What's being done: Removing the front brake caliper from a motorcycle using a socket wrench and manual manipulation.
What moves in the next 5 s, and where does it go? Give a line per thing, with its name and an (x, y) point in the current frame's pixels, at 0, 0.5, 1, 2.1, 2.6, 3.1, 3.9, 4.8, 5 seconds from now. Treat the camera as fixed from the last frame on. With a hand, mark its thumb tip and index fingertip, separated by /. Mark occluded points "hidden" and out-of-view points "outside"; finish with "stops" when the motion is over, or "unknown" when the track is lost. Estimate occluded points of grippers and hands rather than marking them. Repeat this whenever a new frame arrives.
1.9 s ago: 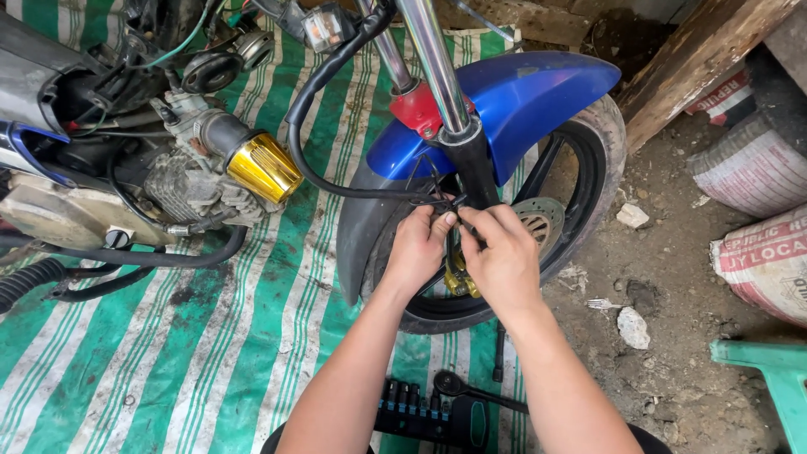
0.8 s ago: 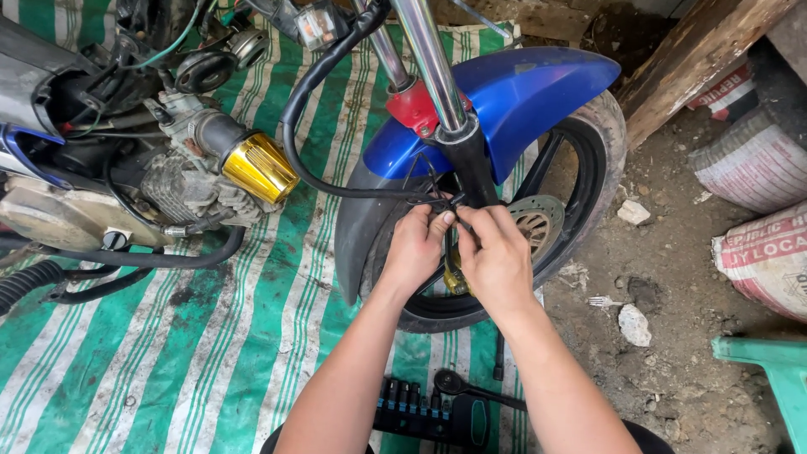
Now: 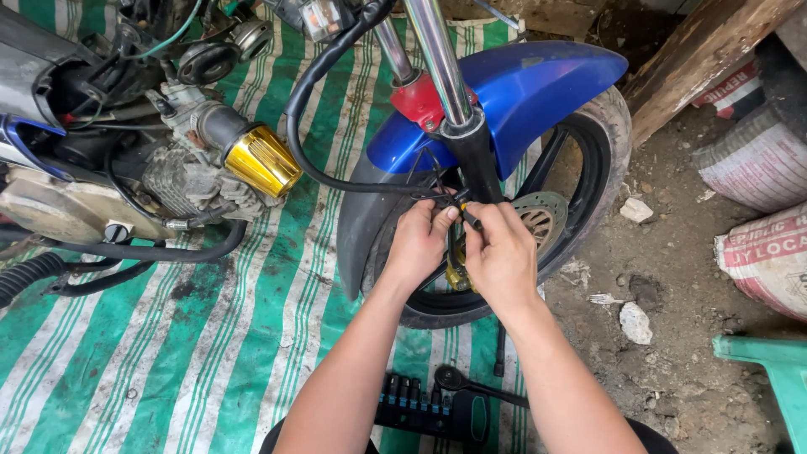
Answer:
right hand: (468, 220)/(468, 209) (469, 219)/(470, 203) (466, 220)/(467, 214) (466, 223)/(468, 208) (463, 222)/(481, 210) (465, 224)/(469, 204) (461, 228)/(479, 210) (468, 223)/(477, 225) (474, 225)/(472, 201)

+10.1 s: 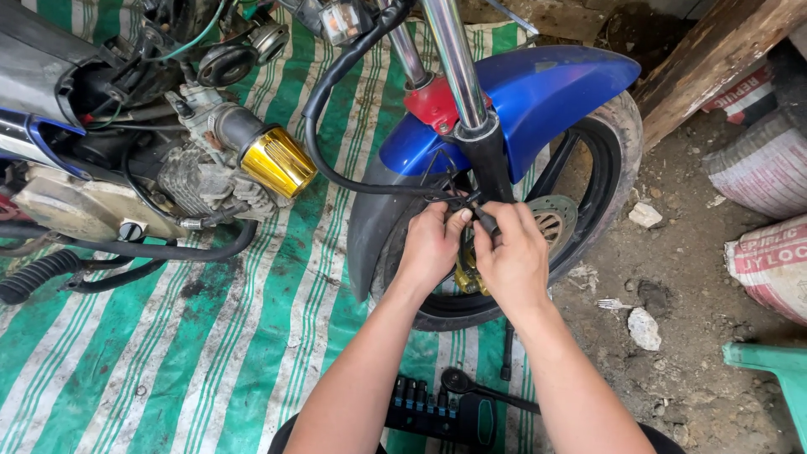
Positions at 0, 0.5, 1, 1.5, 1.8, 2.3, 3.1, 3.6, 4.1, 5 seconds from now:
right hand: (475, 227)/(482, 204) (483, 225)/(475, 214) (478, 225)/(489, 219) (473, 225)/(491, 210) (481, 223)/(487, 214) (477, 222)/(486, 212) (476, 216)/(479, 201) (478, 219)/(491, 214) (471, 221)/(492, 207) (493, 216)/(486, 213)

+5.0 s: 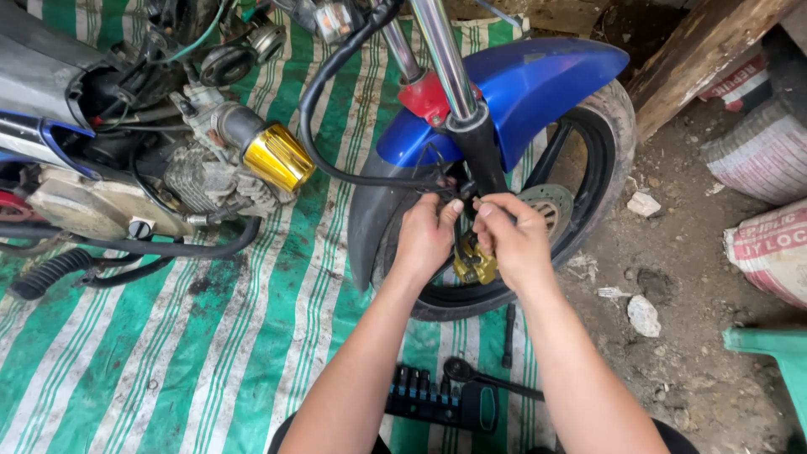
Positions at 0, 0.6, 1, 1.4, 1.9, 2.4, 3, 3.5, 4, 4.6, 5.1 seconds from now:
black socket: (489, 219) (518, 295) (536, 341) (534, 336) (644, 377) outside outside outside (597, 339) (588, 359) (571, 362)
small gold bolt: (478, 204) (532, 295) (523, 327) (524, 329) hidden hidden outside hidden hidden hidden hidden
left hand: (460, 202)/(451, 213) (468, 274)/(459, 257) (477, 320)/(481, 307) (519, 340)/(525, 314) (500, 316)/(493, 294) (580, 388)/(582, 370) (536, 395)/(536, 381) (564, 376)/(564, 354) (451, 270)/(436, 264) (428, 218)/(432, 222) (461, 348)/(452, 340)
right hand: (488, 206)/(481, 203) (537, 293)/(532, 292) (528, 326)/(523, 320) (531, 320)/(517, 316) (525, 334)/(529, 312) (780, 424)/(776, 405) outside outside/(796, 382) (600, 359)/(583, 340) (601, 378)/(581, 360) (585, 381)/(560, 348)

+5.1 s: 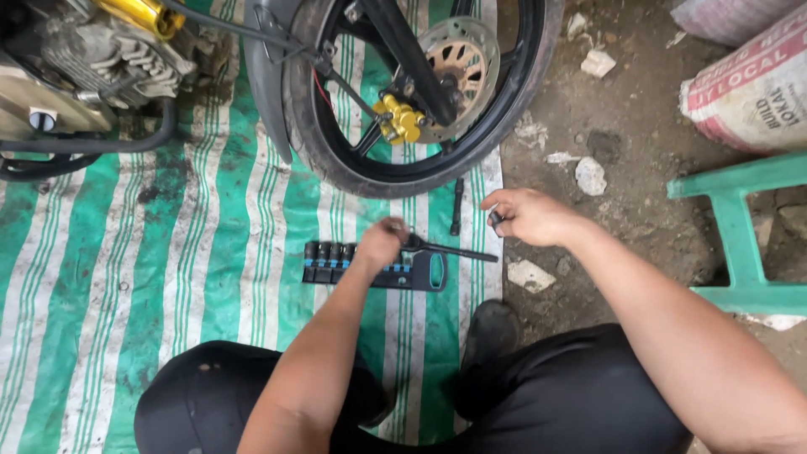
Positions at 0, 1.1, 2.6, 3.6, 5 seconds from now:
black socket: (496, 218) (447, 208) (397, 234) (409, 249) (408, 275)
left hand: (406, 228)/(400, 224) (385, 148)/(374, 118) (379, 196)/(380, 190) (373, 273)/(380, 234) (382, 260)/(382, 255)
right hand: (507, 232)/(487, 208) (448, 218)/(443, 202) (403, 231)/(395, 224) (410, 251)/(406, 244) (405, 278)/(415, 272)

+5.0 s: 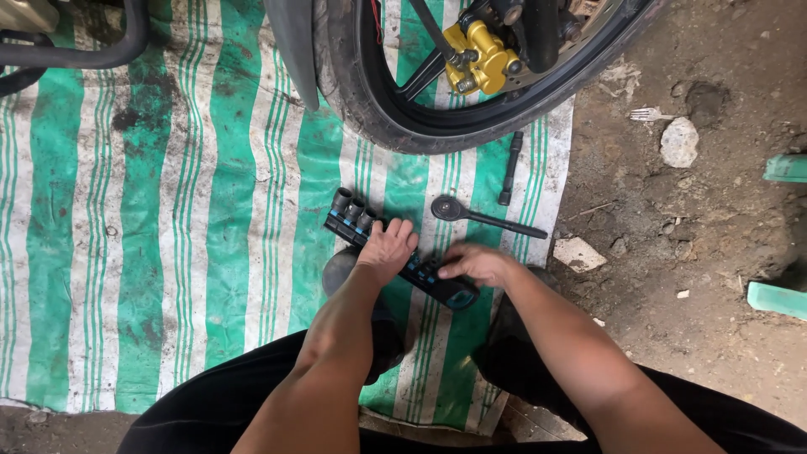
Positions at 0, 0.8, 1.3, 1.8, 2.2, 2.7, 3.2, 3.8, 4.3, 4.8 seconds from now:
black socket: (435, 266) (433, 278) (481, 286) stops
black and blue socket holder rail: (400, 256) (400, 260) (455, 298) stops
gold brake caliper: (479, 58) (479, 58) (479, 58) (479, 58) (492, 100) (480, 114) (471, 127) stops
left hand: (406, 245)/(406, 240) (405, 250)/(405, 246) (444, 216)/(436, 191) (497, 157)/(478, 141) (504, 130)/(461, 98) (522, 107)/(468, 69) (500, 107)/(483, 81) (497, 109)/(478, 87) (495, 107)/(473, 74) (493, 108)/(478, 91)
right hand: (434, 278)/(443, 262) (423, 289)/(434, 274) (467, 213)/(459, 203) (447, 411)/(422, 369) (416, 399)/(374, 359) (549, 124)/(494, 144) (523, 105)/(467, 119) (511, 111)/(476, 121) (506, 101)/(471, 142) (507, 109)/(476, 147)

